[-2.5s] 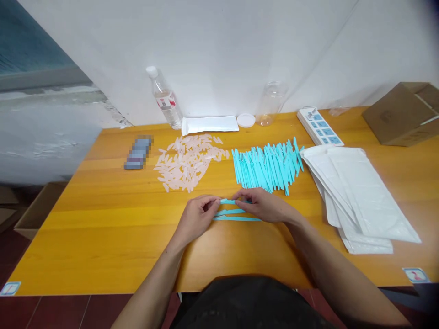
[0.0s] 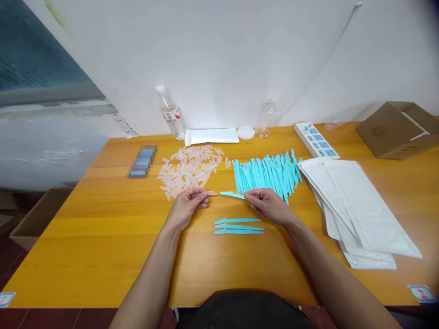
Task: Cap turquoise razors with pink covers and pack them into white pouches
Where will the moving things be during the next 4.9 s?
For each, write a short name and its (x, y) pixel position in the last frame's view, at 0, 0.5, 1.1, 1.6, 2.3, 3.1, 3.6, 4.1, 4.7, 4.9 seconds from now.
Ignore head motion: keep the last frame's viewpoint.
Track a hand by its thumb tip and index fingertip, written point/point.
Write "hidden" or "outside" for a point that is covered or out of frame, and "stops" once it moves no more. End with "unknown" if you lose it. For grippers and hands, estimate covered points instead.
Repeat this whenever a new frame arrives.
turquoise razor: (237, 196) (238, 197) (236, 202) (232, 216) (238, 220) stops
turquoise razor: hidden hidden hidden hidden hidden (248, 188) (243, 191) (241, 196) (239, 200) (239, 201)
pink razor cover: (211, 193) (214, 195) (222, 200) hidden hidden hidden hidden hidden hidden hidden
left hand: (208, 194)/(206, 193) (211, 196)/(213, 196) (217, 199)/(217, 205) (221, 221)/(222, 210) (212, 200)/(215, 190) (203, 185)/(202, 185) (203, 185)/(203, 188) (205, 194)/(205, 195) (213, 199)/(212, 193) (212, 200)/(216, 198)
right hand: (244, 195)/(243, 203) (245, 197)/(248, 208) (244, 200)/(242, 207) (237, 220)/(235, 216) (259, 183)/(262, 182) (253, 187)/(252, 195) (247, 191)/(242, 201) (244, 195)/(241, 207) (245, 199)/(242, 213) (245, 200)/(241, 213)

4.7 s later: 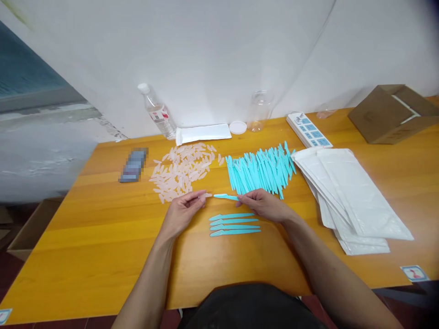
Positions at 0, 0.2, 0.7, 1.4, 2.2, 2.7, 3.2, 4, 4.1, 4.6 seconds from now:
turquoise razor: (233, 197) (233, 198) (230, 205) (230, 222) stops
pink razor cover: (206, 195) (207, 196) (218, 204) hidden hidden hidden hidden hidden hidden hidden
left hand: (206, 199)/(206, 192) (206, 199)/(210, 197) (217, 206)/(222, 207) (225, 234)/(229, 213) (181, 196)/(182, 194) (185, 200)/(186, 197) (190, 198)/(188, 194) (196, 191)/(198, 191) (196, 192)/(200, 189) (195, 193)/(193, 191)
right hand: (238, 197)/(237, 210) (238, 197)/(237, 210) (233, 204)/(236, 214) (259, 203)/(257, 198) (264, 177)/(268, 177) (261, 173)/(262, 171) (259, 170)/(261, 171) (258, 167)/(259, 168) (257, 167)/(259, 168) (245, 181)/(244, 184)

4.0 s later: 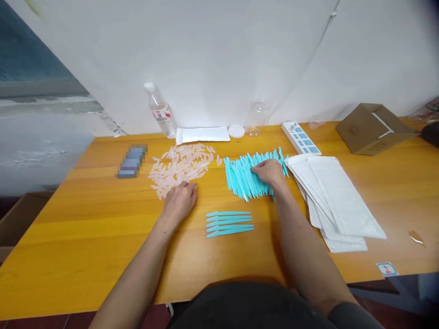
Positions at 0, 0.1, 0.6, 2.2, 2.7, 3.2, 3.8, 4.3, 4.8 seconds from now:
turquoise razor: hidden hidden (246, 183) (230, 209) stops
turquoise razor: hidden hidden hidden hidden hidden hidden (232, 179) (232, 186) (229, 189)
left hand: (194, 188)/(196, 188) (194, 189)/(198, 186) (194, 188)/(192, 188) (226, 232)/(231, 208) (225, 237)/(233, 218) (192, 184)/(193, 175) (201, 181)/(202, 183) (198, 186)/(195, 187) (202, 187)/(199, 189)
right hand: (254, 169)/(255, 169) (253, 169)/(255, 170) (242, 179)/(241, 183) (237, 194)/(236, 199) (250, 181)/(253, 182) (255, 178)/(257, 180) (232, 185)/(231, 191) (234, 188)/(230, 192) (232, 191)/(228, 196)

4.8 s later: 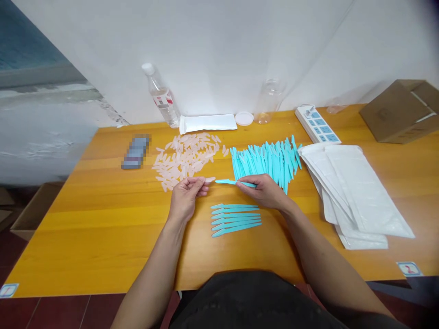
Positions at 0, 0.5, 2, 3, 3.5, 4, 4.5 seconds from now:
turquoise razor: (236, 183) (234, 198) (238, 202) stops
turquoise razor: hidden hidden hidden hidden hidden (246, 177) (239, 184)
pink razor cover: (209, 180) (217, 197) hidden hidden hidden hidden hidden
left hand: (207, 180)/(204, 182) (215, 196)/(213, 199) (219, 209)/(223, 195) (214, 206)/(223, 197) (191, 181)/(193, 175) (199, 171)/(200, 173) (211, 180)/(210, 181)
right hand: (239, 184)/(235, 189) (237, 198)/(238, 201) (264, 172)/(267, 176) (260, 168)/(260, 170) (266, 164)/(265, 169) (252, 177)/(255, 185) (246, 184)/(250, 190)

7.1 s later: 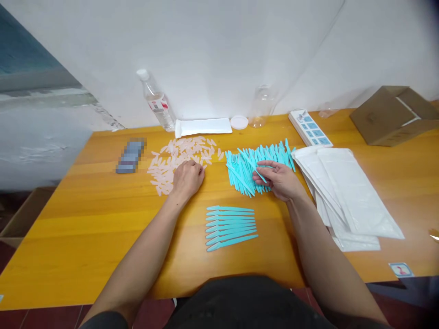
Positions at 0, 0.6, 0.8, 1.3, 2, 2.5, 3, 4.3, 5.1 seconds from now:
turquoise razor: (255, 170) (240, 169) (238, 173) (237, 175) (231, 182) (230, 184) (230, 203) stops
pink razor cover: hidden hidden hidden hidden (205, 179) (204, 181) (216, 201) hidden hidden
left hand: (202, 169)/(202, 172) (203, 174)/(205, 172) (203, 175)/(205, 175) (204, 182)/(204, 178) (202, 179)/(198, 180) (203, 180)/(199, 182) (214, 201)/(214, 203) (217, 221)/(220, 198) (217, 224)/(221, 199)
right hand: (255, 169)/(258, 165) (251, 174)/(247, 166) (248, 176)/(242, 170) (248, 178)/(241, 174) (241, 184)/(235, 183) (240, 186)/(233, 184) (238, 200)/(236, 207) (240, 220)/(236, 192) (241, 220)/(233, 197)

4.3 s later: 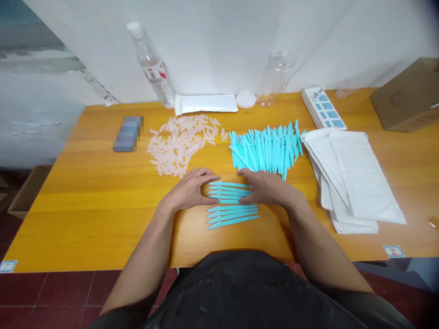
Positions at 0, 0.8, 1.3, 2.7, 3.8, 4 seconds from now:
pink razor cover: hidden hidden hidden hidden (207, 161) (215, 165)
left hand: (218, 202)/(222, 179) (218, 204)/(223, 181) (219, 205)/(224, 184) (188, 159)/(189, 160) (206, 161)/(204, 161) (211, 163)/(209, 164)
right hand: (242, 201)/(239, 174) (243, 201)/(235, 179) (244, 201)/(236, 185) (243, 166)/(243, 171) (240, 169)/(243, 177) (239, 171)/(243, 178)

